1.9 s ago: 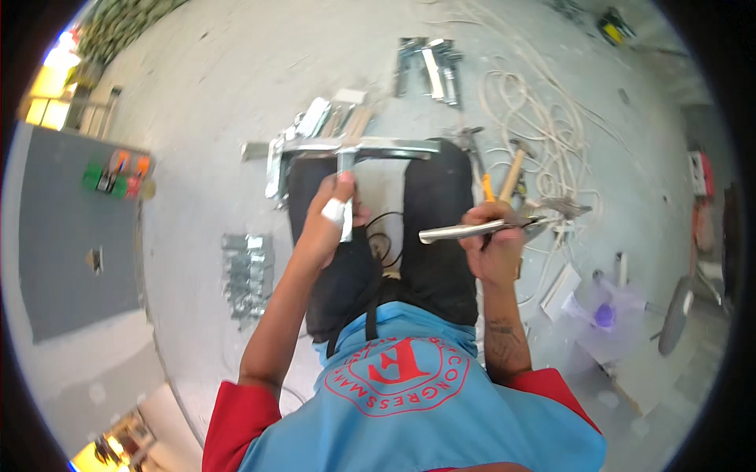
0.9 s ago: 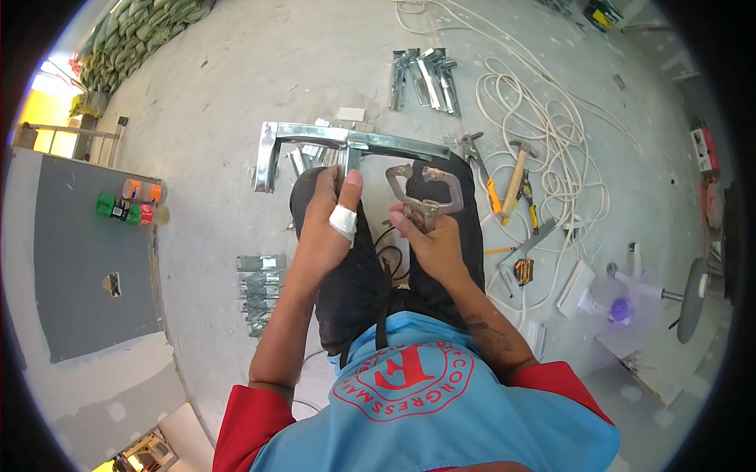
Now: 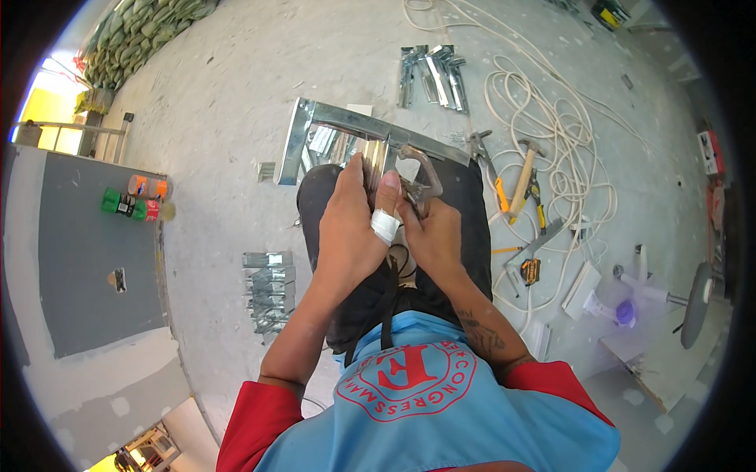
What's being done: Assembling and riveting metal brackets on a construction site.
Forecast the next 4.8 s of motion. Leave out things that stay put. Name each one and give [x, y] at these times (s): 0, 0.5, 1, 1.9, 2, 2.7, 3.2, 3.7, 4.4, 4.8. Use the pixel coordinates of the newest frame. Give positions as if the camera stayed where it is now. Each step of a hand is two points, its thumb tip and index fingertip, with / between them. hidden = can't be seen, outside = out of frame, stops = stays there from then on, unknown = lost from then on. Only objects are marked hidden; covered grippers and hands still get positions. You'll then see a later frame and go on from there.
F-shaped galvanized metal bracket: [376, 132] [376, 141] [377, 137] [388, 140] [385, 141] [383, 144] [385, 156] [394, 183] [375, 171] [386, 183]
locking C-clamp pliers: [418, 189] [418, 176] [415, 176] [432, 194] [431, 194] [433, 194] [424, 216] [428, 223] [415, 226] [433, 234]
left hand: [393, 176]/[355, 156] [379, 169]/[360, 171] [380, 162]/[388, 188] [395, 185]/[376, 166] [394, 188]/[376, 167] [389, 185]/[373, 170] [403, 183]/[396, 203] [415, 171]/[408, 192] [398, 189]/[378, 212] [400, 229]/[386, 211]
right hand: [398, 197]/[409, 203] [409, 198]/[415, 214] [406, 200]/[409, 213] [411, 205]/[400, 214] [411, 206]/[401, 214] [405, 207]/[419, 215] [411, 222]/[399, 246] [433, 212]/[403, 252] [418, 238]/[403, 244] [416, 240]/[414, 267]

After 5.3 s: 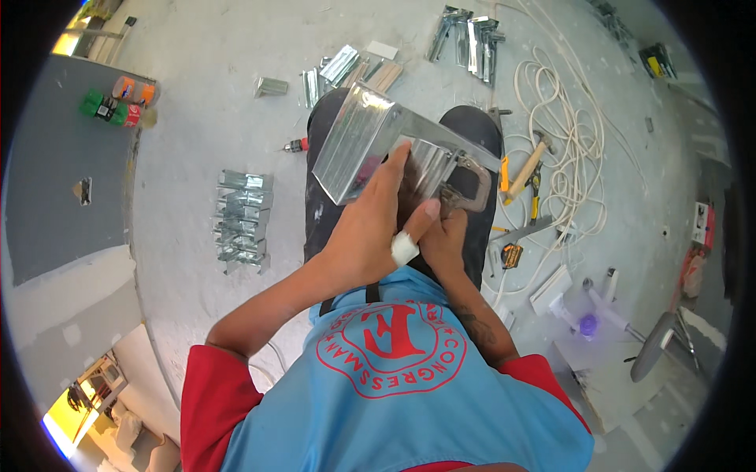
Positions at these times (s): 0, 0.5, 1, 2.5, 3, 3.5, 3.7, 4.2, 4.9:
F-shaped galvanized metal bracket: [408, 136] [431, 145] [431, 141] [418, 167] [427, 159] [420, 145] [414, 151] [420, 143] [420, 144]
locking C-clamp pliers: [458, 195] [484, 168] [488, 139] [467, 160] [449, 183] [442, 174] [438, 183] [446, 180] [451, 179]
left hand: [428, 206]/[397, 146] [340, 94]/[358, 106] [433, 166]/[414, 183] [401, 183]/[409, 175] [386, 151]/[411, 143] [420, 185]/[415, 140] [412, 203]/[397, 182] [418, 191]/[404, 180] [419, 192]/[405, 179]
right hand: [427, 192]/[415, 207] [483, 181]/[497, 197] [496, 174]/[515, 158] [437, 199]/[445, 196] [464, 192]/[486, 185] [457, 191]/[466, 191] [447, 197]/[457, 194] [447, 200]/[457, 198] [456, 204]/[469, 199]

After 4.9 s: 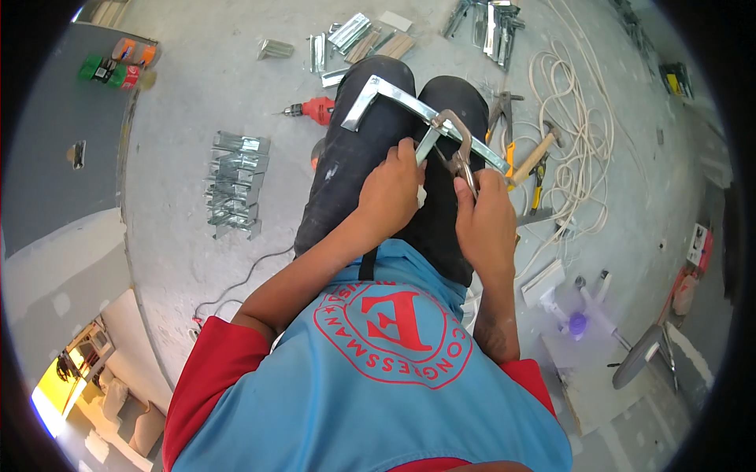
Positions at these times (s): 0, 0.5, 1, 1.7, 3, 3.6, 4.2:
F-shaped galvanized metal bracket: [428, 116] [429, 117] [437, 119] [436, 127] stops
locking C-clamp pliers: [457, 156] [454, 162] [459, 173] stops
left hand: [422, 166]/[408, 150] [421, 171]/[407, 158] [433, 171]/[418, 161] [416, 181]/[410, 164] [435, 176]/[418, 167] stops
right hand: [460, 182]/[474, 179] [473, 202]/[475, 191] [449, 203]/[455, 200] [453, 209]/[455, 201] [441, 194]/[439, 202] [448, 191]/[443, 198] [447, 193]/[447, 205]

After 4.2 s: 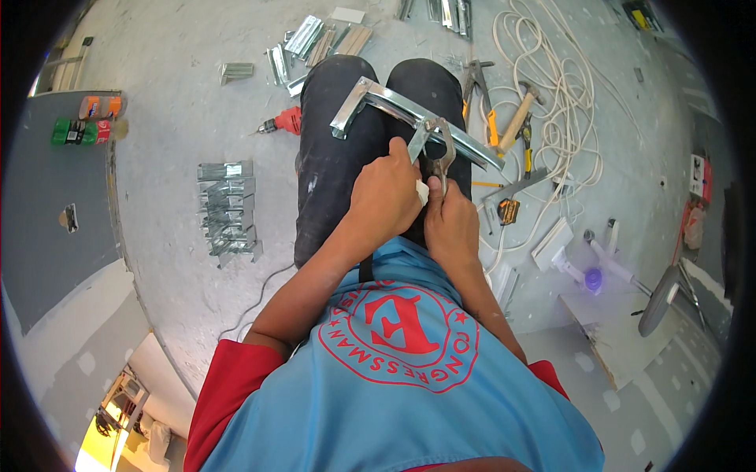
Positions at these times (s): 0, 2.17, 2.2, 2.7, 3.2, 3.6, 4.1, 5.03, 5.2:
F-shaped galvanized metal bracket: [412, 113] [433, 108] [436, 102] [500, 80] [480, 70] [510, 82] [532, 92] [536, 104] [538, 101]
locking C-clamp pliers: [438, 159] [454, 174] [457, 170] [466, 148] [465, 154] [484, 151] [488, 159] [494, 175] [495, 166]
left hand: [418, 168]/[401, 163] [421, 180]/[420, 131] [421, 178]/[421, 127] [444, 87]/outside [470, 190]/[431, 127] [452, 187]/[445, 131] [455, 193]/[455, 136] [435, 166]/[459, 119] [434, 155]/[460, 113]
right hand: [433, 178]/[437, 190] [465, 153]/[491, 103] [470, 160]/[485, 103] [532, 115]/[473, 94] [526, 114]/[446, 88] [530, 118]/[451, 82] [545, 133]/[472, 79] [575, 187]/[488, 86] [573, 190]/[499, 100]

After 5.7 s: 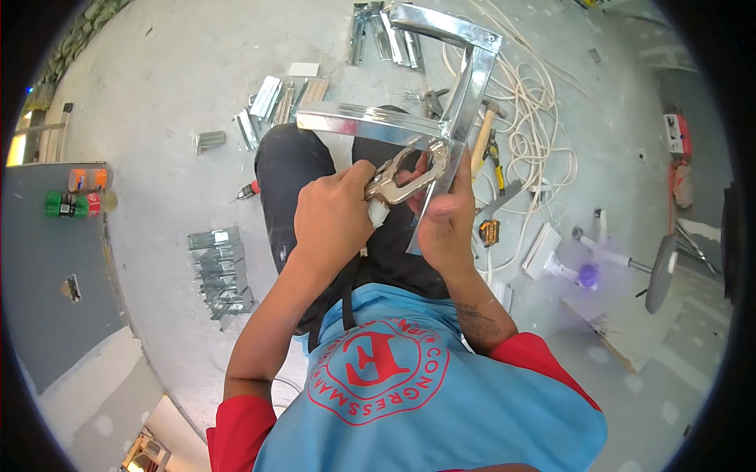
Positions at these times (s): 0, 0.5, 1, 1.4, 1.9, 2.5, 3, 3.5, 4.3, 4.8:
F-shaped galvanized metal bracket: [456, 124] [450, 137] [409, 129] [378, 119] [353, 128] [359, 132] [339, 128] [339, 128] [367, 131] [367, 132]
locking C-clamp pliers: [396, 185] [387, 194] [364, 164] [344, 150] [344, 147] [349, 148] [336, 155] [336, 155] [358, 147] [357, 146]
red corded power drill: [253, 189] [253, 189] [253, 189] [253, 189] [253, 189] [253, 189] [265, 180] [247, 165] [350, 75] [347, 76]
left hand: [376, 192]/[366, 182] [375, 203]/[366, 193] [369, 173]/[341, 199] [331, 172]/[317, 174] [346, 147]/[336, 158] [353, 161]/[338, 158] [305, 178]/[294, 192] [379, 134]/[345, 128] [354, 159]/[342, 156] [351, 156]/[345, 157]
right hand: [447, 212]/[440, 138] [432, 231]/[429, 141] [452, 173]/[424, 132] [501, 153]/[489, 126] [560, 137]/[543, 131] [554, 129]/[532, 128] [550, 114]/[549, 107] [330, 113]/[339, 93] [415, 111]/[426, 105] [405, 120]/[422, 111]

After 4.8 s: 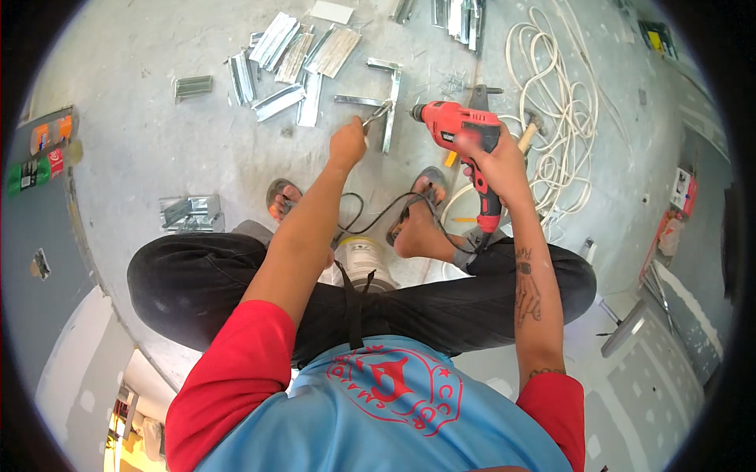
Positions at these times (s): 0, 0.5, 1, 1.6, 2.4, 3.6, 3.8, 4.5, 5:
red corded power drill: [463, 130] [455, 122] [444, 118] [434, 113] [440, 109] [431, 111] [428, 106] [417, 111] [405, 115]
right hand: [462, 136]/[479, 123] [448, 133]/[470, 122] [442, 130]/[464, 117] [449, 133]/[452, 93] [454, 133]/[462, 98] [448, 130]/[455, 95] [446, 128]/[451, 97] [443, 130]/[442, 91] [436, 130]/[428, 91]

